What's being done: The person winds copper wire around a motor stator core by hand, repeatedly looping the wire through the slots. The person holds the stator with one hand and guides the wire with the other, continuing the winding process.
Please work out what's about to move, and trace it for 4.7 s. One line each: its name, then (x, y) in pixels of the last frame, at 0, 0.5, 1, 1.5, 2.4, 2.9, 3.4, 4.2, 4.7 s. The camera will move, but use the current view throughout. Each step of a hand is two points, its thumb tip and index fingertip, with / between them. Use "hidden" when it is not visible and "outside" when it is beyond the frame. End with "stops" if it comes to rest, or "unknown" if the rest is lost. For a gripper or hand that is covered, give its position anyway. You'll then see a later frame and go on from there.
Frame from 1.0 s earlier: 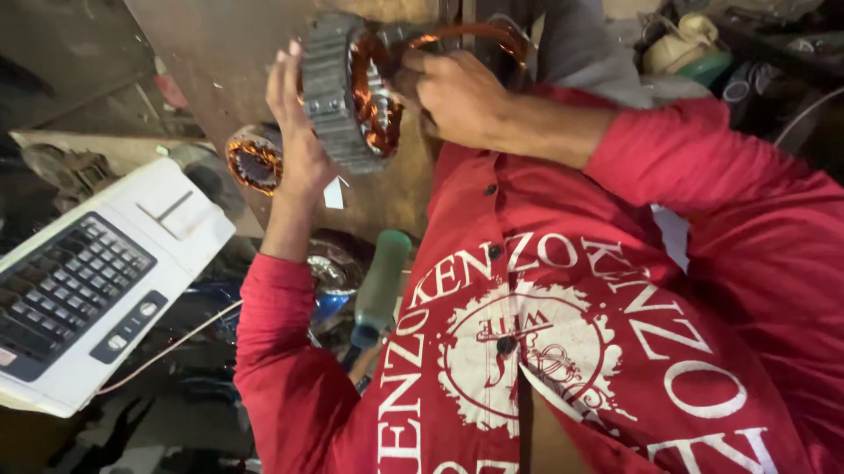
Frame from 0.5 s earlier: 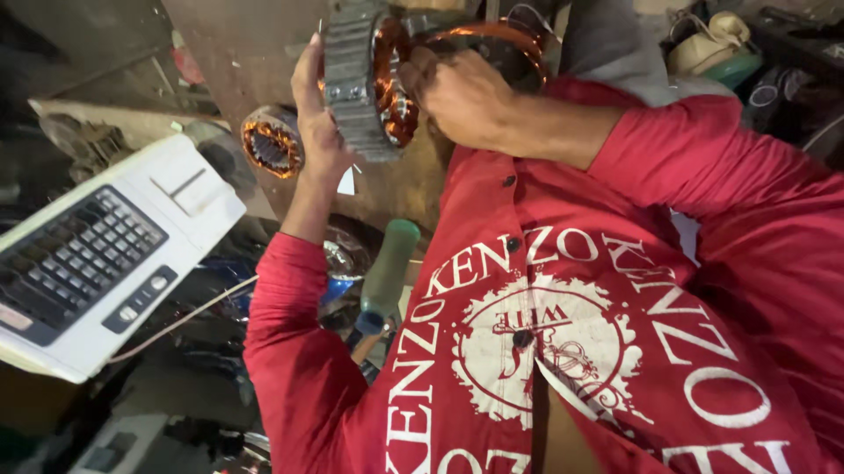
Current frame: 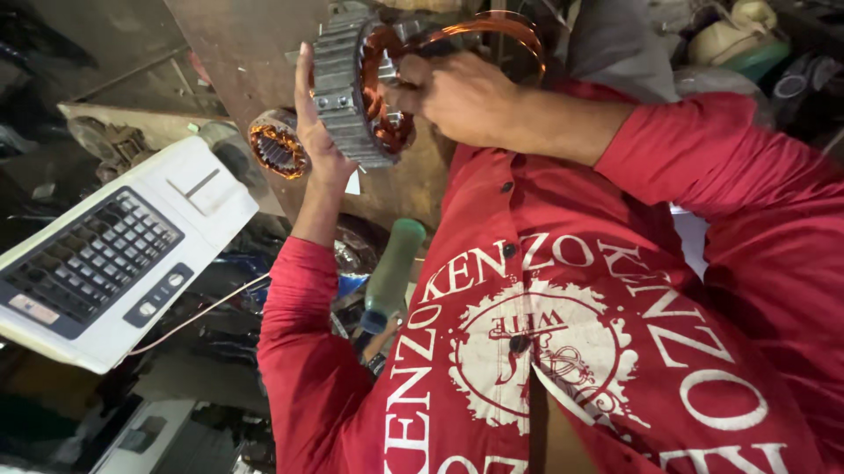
ribbed grey motor stator core: (361, 92) (356, 86) (354, 91) (361, 68) (356, 71) (368, 44) (381, 41) (400, 20) (384, 32)
loop of copper wire: (493, 26) (482, 21) (481, 19) (463, 7) (499, 19) (453, 39) outside outside (419, 11)
left hand: (374, 101)/(354, 71) (374, 97)/(341, 66) (358, 98)/(274, 54) (321, 82)/(296, 41) (357, 81)/(336, 62) (338, 56)/(336, 62) (380, 70)/(393, 43) (333, 37)/(338, 3) (369, 37)/(356, 10)
right hand: (428, 104)/(393, 91) (443, 104)/(403, 77) (436, 111)/(396, 79) (455, 102)/(452, 30) (559, 120)/(571, 96) (469, 110)/(438, 56) (456, 75)/(460, 54) (449, 5)/outside (439, 15)/outside

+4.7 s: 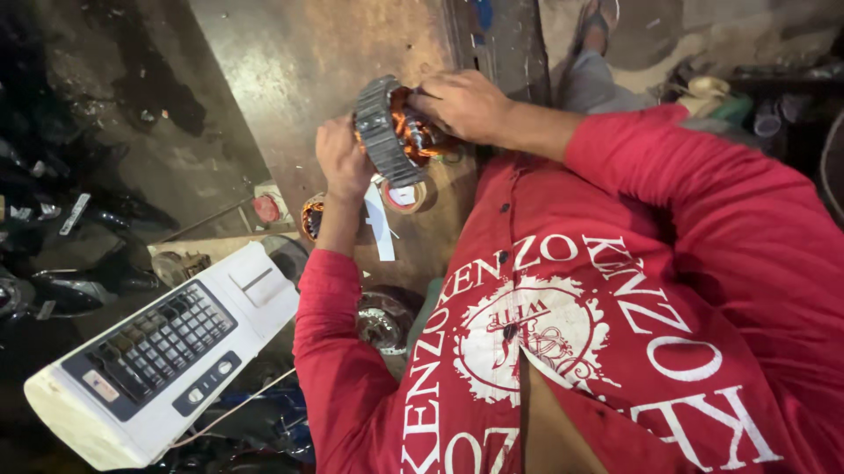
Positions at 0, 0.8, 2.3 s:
left hand: (382, 136)/(373, 118) (359, 148)/(345, 132) (375, 129)/(377, 116)
right hand: (427, 117)/(419, 102) (432, 129)/(408, 110) (408, 122)/(401, 114)

